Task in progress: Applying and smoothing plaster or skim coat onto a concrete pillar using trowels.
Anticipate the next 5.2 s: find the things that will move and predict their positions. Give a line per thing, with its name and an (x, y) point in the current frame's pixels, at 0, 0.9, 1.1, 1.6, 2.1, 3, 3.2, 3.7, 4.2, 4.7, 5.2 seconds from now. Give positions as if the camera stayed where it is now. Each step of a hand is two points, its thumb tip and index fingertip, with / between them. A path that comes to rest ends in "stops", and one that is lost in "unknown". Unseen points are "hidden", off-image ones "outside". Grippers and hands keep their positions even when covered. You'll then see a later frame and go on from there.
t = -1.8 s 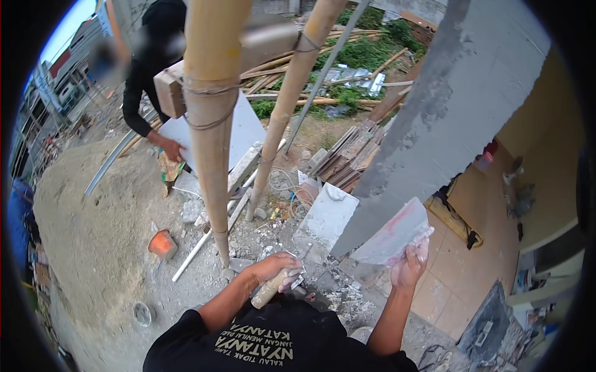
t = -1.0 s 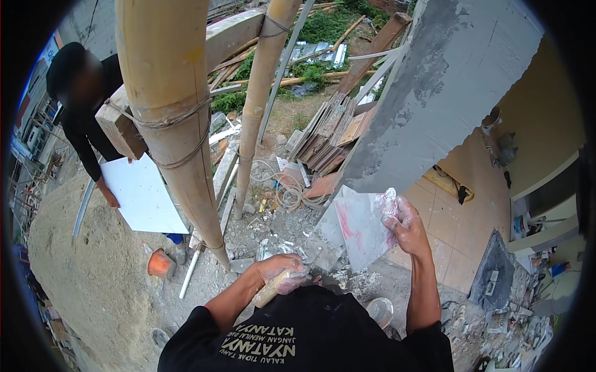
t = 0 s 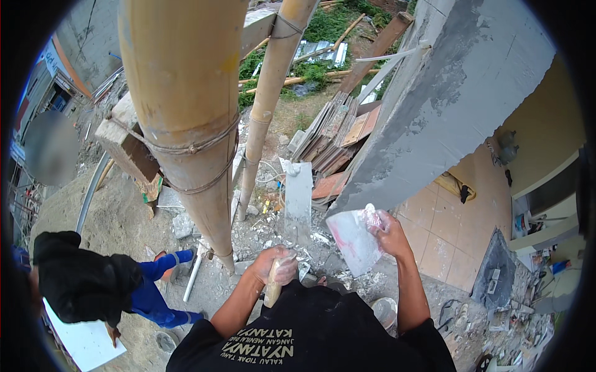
metal trowel with wooden handle: (293, 236) (292, 175) (292, 170) (304, 179) (331, 186) (302, 184) (303, 181) (300, 183) (296, 187) stops
plaster-stained pink plastic scraper: (357, 238) (334, 241) (334, 219) (360, 200) (413, 214) (497, 123) (505, 111) (528, 91) (546, 62) hidden hidden
left hand: (284, 255)/(280, 267) (318, 203)/(315, 191) (323, 181)/(321, 173) (340, 171)/(341, 166) (365, 201)/(354, 197) (338, 207)/(330, 199) (339, 207)/(331, 198) (333, 206)/(327, 198) (330, 206)/(325, 196) (325, 207)/(320, 197) (322, 209)/(318, 196)
right hand: (371, 229)/(372, 218) (347, 253)/(330, 244) (333, 254)/(343, 231) (368, 222)/(367, 206) (416, 230)/(420, 210) (483, 147)/(504, 128) (490, 137)/(509, 119) (512, 114)/(531, 98) (532, 82)/(547, 68) (549, 69)/(552, 74) unknown

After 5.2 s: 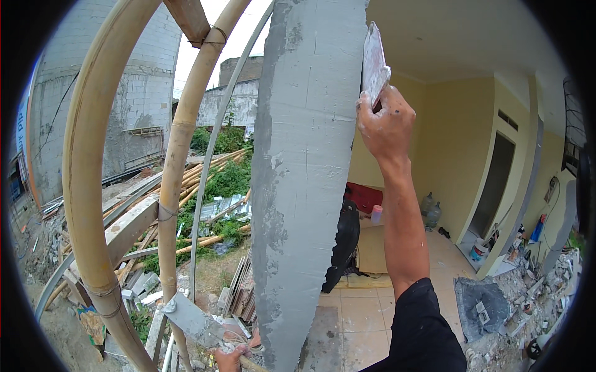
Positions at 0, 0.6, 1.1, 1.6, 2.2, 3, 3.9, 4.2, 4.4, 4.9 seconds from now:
metal trowel with wooden handle: (210, 333) (206, 326) (188, 319) (173, 310) (164, 312) (200, 367) (208, 371) (214, 369) (224, 365) (225, 366)
plaster-stained pink plastic scraper: (374, 65) (387, 6) outside outside outside (282, 291) (281, 361) (368, 296) (393, 224) (378, 163)
left hand: (242, 351)/(236, 341) (241, 344)/(237, 340) (234, 341)/(231, 340) (230, 332)/(228, 332) (227, 337)/(223, 337) outside outside outside outside outside
right hand: (365, 95)/(373, 97) (381, 29)/(384, 25) outside outside outside (281, 320)/(289, 302) outside/(289, 366) (380, 312)/(380, 302) (414, 218)/(409, 203) (392, 118)/(392, 124)

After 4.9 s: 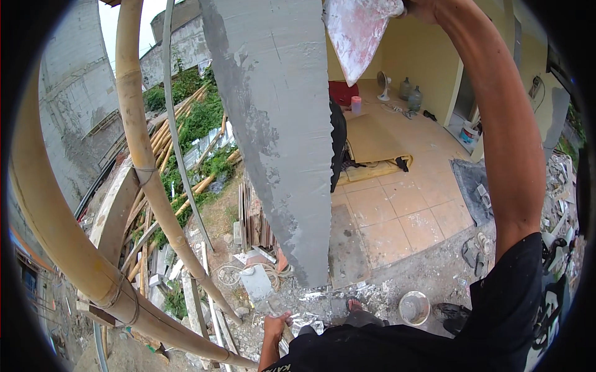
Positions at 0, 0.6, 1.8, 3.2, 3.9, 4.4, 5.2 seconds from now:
metal trowel with wooden handle: (265, 303) (260, 309) (263, 309) (263, 310) (264, 311) (263, 317) (262, 324)
plaster-stained pink plastic scraper: (359, 30) (350, 80) (344, 135) (336, 201) (333, 229) (332, 244) (326, 253)
left hand: (289, 312)/(287, 315) (283, 317)/(281, 320) (288, 318)/(286, 321) (287, 322)/(286, 325) (288, 324)/(287, 328) (286, 329)/(286, 333) (286, 339)/(284, 341)
right hand: outside (347, 35)/(350, 38) (337, 105)/(339, 111) (330, 194)/(332, 194) (328, 221)/(329, 220) (328, 234)/(329, 230) (325, 259)/(327, 251)

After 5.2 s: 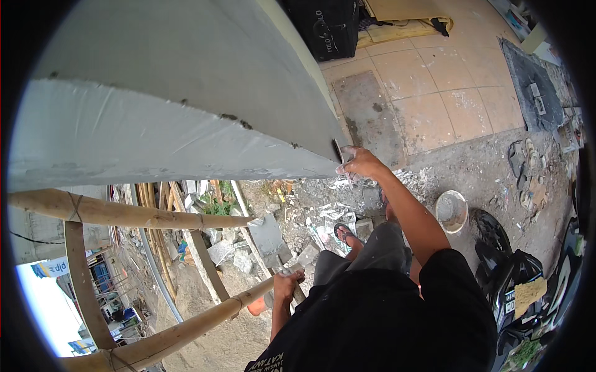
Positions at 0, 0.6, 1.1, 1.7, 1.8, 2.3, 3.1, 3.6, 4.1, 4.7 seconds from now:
metal trowel with wooden handle: (275, 257) (275, 269) (280, 268) (283, 272) (284, 272) (288, 276) (304, 263) (320, 248) (330, 235) (316, 250)
plaster-stained pink plastic scraper: (343, 160) (360, 173) (344, 172) (347, 172) (344, 174) (348, 173) (432, 174) (434, 176) (439, 185) (375, 222)
left hand: (301, 272)/(300, 273) (299, 286)/(296, 285) (302, 284)/(299, 287) (301, 288)/(298, 291) (302, 288)/(299, 291) (306, 293)/(302, 297) (320, 280)/(312, 285) (335, 269)/(320, 275) (340, 256)/(328, 257) (334, 271)/(335, 273)
right hand: (339, 172)/(344, 153) (363, 184)/(363, 172) (344, 191)/(346, 176) (348, 187)/(350, 174) (345, 190)/(348, 175) (347, 183)/(350, 172) (433, 182)/(436, 181) (437, 186)/(438, 185) (450, 208)/(451, 192) (391, 221)/(384, 211)

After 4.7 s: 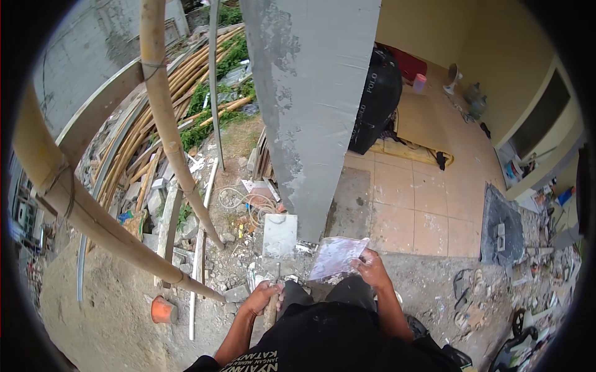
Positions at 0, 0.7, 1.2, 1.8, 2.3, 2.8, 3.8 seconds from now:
metal trowel with wooden handle: (277, 264) (310, 280) (305, 279) (305, 298) (321, 295) (323, 297) (305, 292)
plaster-stained pink plastic scraper: (338, 258) (355, 254) (354, 241) (355, 229) (349, 237) (343, 245) (345, 252)
left hand: (284, 289)/(283, 293) (335, 283)/(331, 281) (324, 281)/(331, 282) (327, 300)/(330, 300) (336, 296)/(341, 298) (329, 301)/(337, 301) (336, 292)/(334, 293)
right hand: (352, 260)/(348, 252) (368, 251)/(361, 247) (370, 240)/(362, 232) (369, 225)/(368, 228) (366, 234)/(363, 236) (366, 243)/(356, 236) (363, 247)/(362, 248)

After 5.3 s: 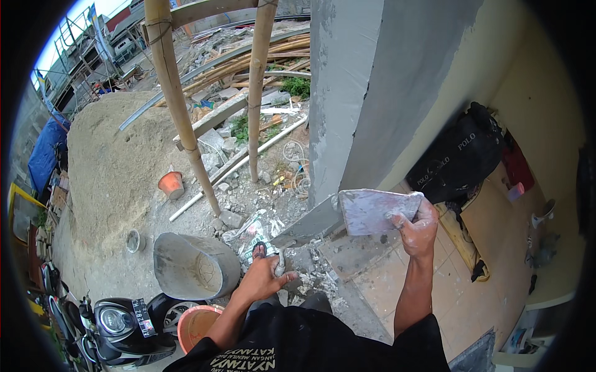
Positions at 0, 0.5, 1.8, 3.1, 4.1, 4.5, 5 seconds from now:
metal trowel with wooden handle: (291, 234) (263, 237) (257, 246) (263, 243) (260, 244) (257, 244) (267, 238)
plaster-stained pink plastic scraper: (377, 212) (392, 158) (399, 141) (393, 105) (405, 96) (420, 98) (428, 72)
left hand: (296, 275)/(280, 272) (271, 278)/(261, 272) (265, 281)/(256, 281) (270, 279)/(261, 274) (269, 279)/(258, 272) (266, 279)/(255, 269) (271, 275)/(262, 268)
right hand: (393, 213)/(397, 206) (402, 157)/(405, 150) (410, 141)/(416, 133) (403, 103)/(406, 90) (420, 93)/(425, 82) (428, 99)/(435, 89) (437, 73)/(443, 67)

